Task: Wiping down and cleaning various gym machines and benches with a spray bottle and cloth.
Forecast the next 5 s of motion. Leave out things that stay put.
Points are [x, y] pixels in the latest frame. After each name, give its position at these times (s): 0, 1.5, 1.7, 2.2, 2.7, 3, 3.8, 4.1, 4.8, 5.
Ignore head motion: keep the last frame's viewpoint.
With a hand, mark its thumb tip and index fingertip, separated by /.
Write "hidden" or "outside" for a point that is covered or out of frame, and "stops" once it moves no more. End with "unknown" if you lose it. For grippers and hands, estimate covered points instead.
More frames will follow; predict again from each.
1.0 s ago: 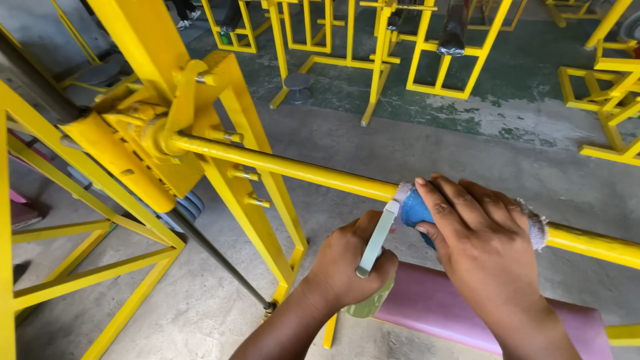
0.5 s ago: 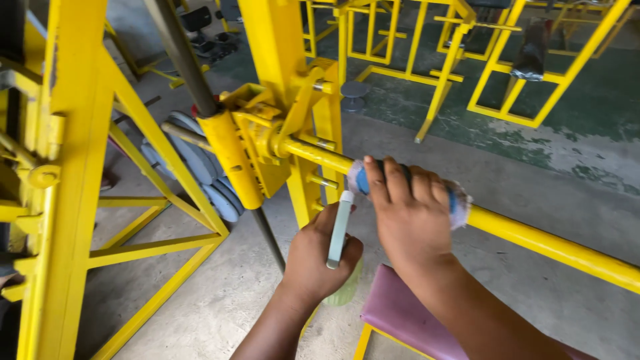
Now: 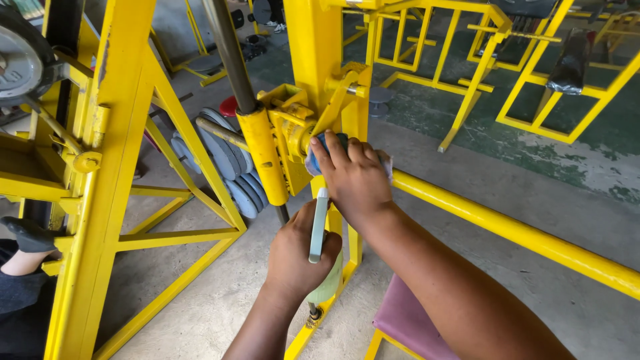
green spray bottle: [321, 255] outside outside outside outside [443, 340] [335, 275] [344, 272] [416, 307] [454, 327]
blue cloth with white edge: [346, 160] outside outside outside outside [586, 305] [378, 189] [378, 193] [468, 238] [519, 263]
left hand: [330, 238]/[328, 204] outside/[587, 352] outside outside/[582, 359] outside/[537, 324] [463, 330]/[466, 283] [350, 264]/[326, 191] [360, 262]/[341, 187] [429, 307]/[431, 220] [468, 333]/[479, 243]
right hand: [331, 172]/[317, 140] outside outside outside outside [532, 302]/[523, 259] [350, 193]/[335, 162] [359, 202]/[343, 174] [443, 244]/[430, 208] [491, 268]/[478, 229]

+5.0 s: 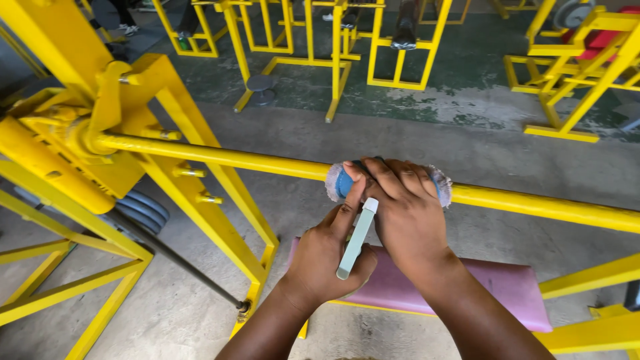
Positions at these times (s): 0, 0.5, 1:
green spray bottle: [354, 256] [404, 275] [360, 292]
blue cloth with white edge: [387, 184] [507, 198] [413, 233]
left hand: [368, 256]/[356, 178] [418, 278]/[420, 228] [374, 290]/[379, 246]
right hand: [369, 196]/[349, 166] [486, 208]/[470, 183] [416, 251]/[406, 226]

